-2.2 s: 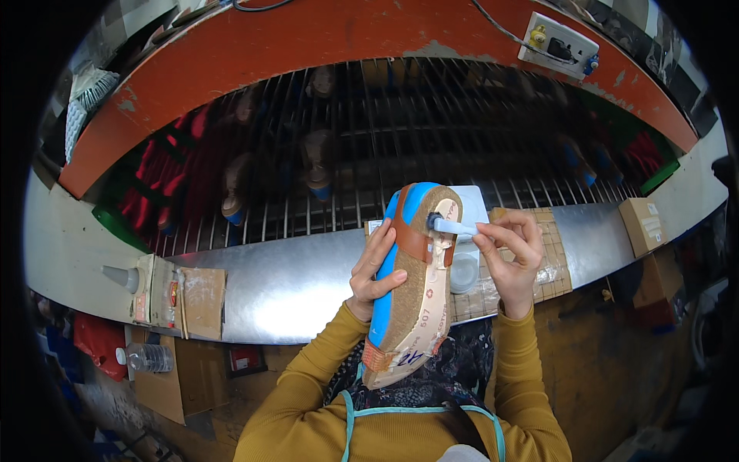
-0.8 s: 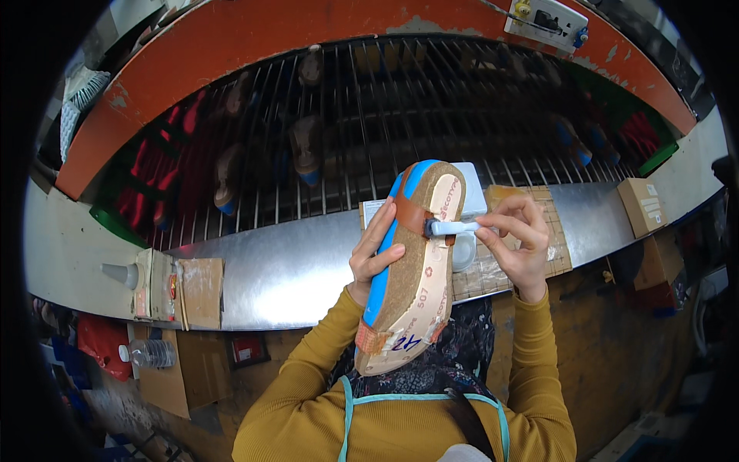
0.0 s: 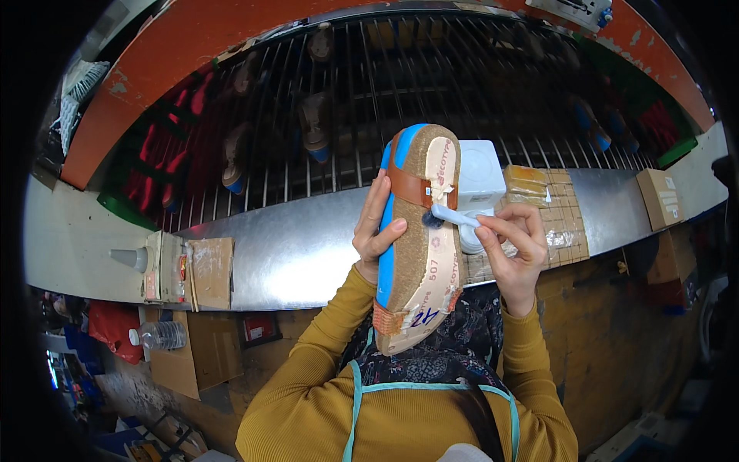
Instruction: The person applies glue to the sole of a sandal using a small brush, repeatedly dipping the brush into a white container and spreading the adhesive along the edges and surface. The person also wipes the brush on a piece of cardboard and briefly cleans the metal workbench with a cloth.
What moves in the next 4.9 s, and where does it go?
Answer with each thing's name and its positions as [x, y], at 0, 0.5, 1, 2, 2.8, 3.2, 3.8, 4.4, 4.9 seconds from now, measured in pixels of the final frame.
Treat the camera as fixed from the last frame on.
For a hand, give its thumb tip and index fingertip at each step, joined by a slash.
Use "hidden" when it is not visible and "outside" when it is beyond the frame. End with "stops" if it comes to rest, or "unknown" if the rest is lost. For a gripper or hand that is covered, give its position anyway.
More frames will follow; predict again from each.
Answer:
sandal on blue shoe last: [418, 237] [415, 234] [417, 230] [413, 215] [410, 213] [410, 223] [401, 219] [397, 217] [390, 203]
small pale blue glue brush: [468, 221] [466, 225] [465, 247] [464, 263] [461, 266] [476, 222] [462, 273] [461, 256] [461, 264]
left hand: [415, 227]/[402, 202] [414, 228]/[403, 213] [419, 220]/[407, 206] [413, 200]/[401, 183] [410, 201]/[395, 184] [420, 221]/[390, 194] [406, 212]/[388, 185] [403, 212]/[388, 187] [395, 196]/[370, 170]
right hand: [474, 231]/[481, 217] [470, 235]/[478, 218] [466, 255]/[474, 239] [467, 265]/[476, 252] [468, 260]/[474, 245] [481, 229]/[483, 216] [465, 280]/[466, 270] [465, 263]/[470, 249] [464, 271]/[467, 259]

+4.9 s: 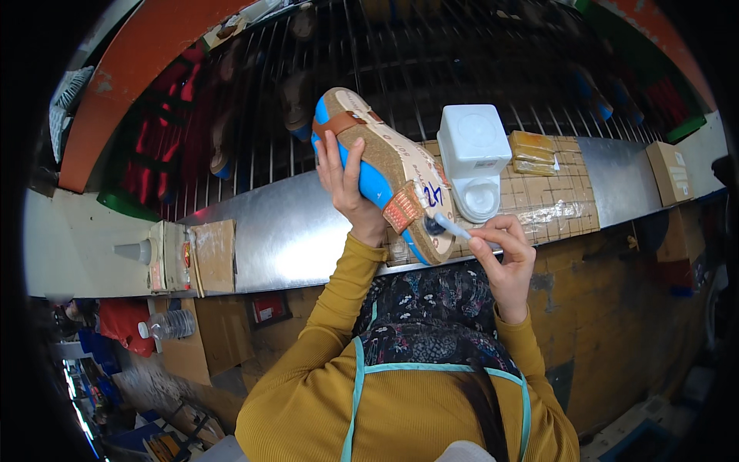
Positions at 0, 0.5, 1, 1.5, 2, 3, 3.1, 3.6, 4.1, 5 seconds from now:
sandal on blue shoe last: [387, 171] [379, 169] [380, 163] [382, 166] [374, 176] [377, 199] [374, 196] [376, 180] [374, 182] [318, 169]
small pale blue glue brush: [464, 233] [455, 230] [460, 251] [463, 247] [440, 260] [451, 261] [451, 249] [432, 281] [439, 236] [509, 214]
left hand: [392, 164]/[364, 137] [384, 163]/[350, 138] [385, 156]/[340, 130] [394, 165]/[342, 133] [390, 179]/[345, 132] [409, 207]/[369, 140] [404, 201]/[367, 138] [394, 179]/[340, 139] [383, 175]/[350, 150] [290, 198]/[294, 166]
right hand: [468, 240]/[471, 228] [465, 239]/[474, 226] [463, 255]/[472, 243] [465, 250]/[473, 239] [450, 265]/[454, 255] [451, 263]/[463, 250] [453, 253]/[464, 241] [440, 281]/[445, 272] [445, 247]/[452, 233] [520, 224]/[524, 222]

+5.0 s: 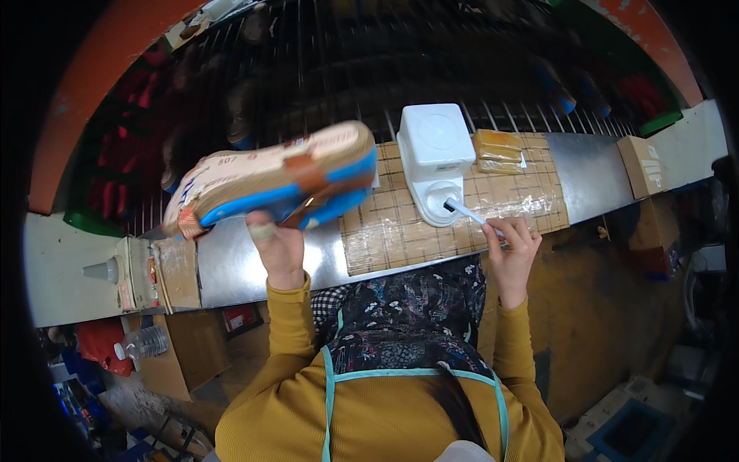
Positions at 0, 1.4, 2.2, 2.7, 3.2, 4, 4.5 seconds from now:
sandal on blue shoe last: [273, 180] [380, 218] [378, 220] [374, 214] [376, 221] [372, 209] [372, 210]
small pale blue glue brush: [473, 216] [421, 210] [421, 198] [425, 188] [424, 195] [417, 223] [430, 179]
left hand: [244, 215]/[248, 177] [363, 235]/[375, 197] [350, 214]/[378, 191] [372, 214]/[364, 185] [353, 199]/[382, 190] [338, 176]/[376, 166] [337, 175]/[379, 165]
right hand: [485, 226]/[489, 224] [432, 223]/[440, 208] [431, 205]/[437, 191] [436, 204]/[445, 189] [428, 205]/[436, 192] [426, 229]/[432, 216] [437, 193]/[447, 176]

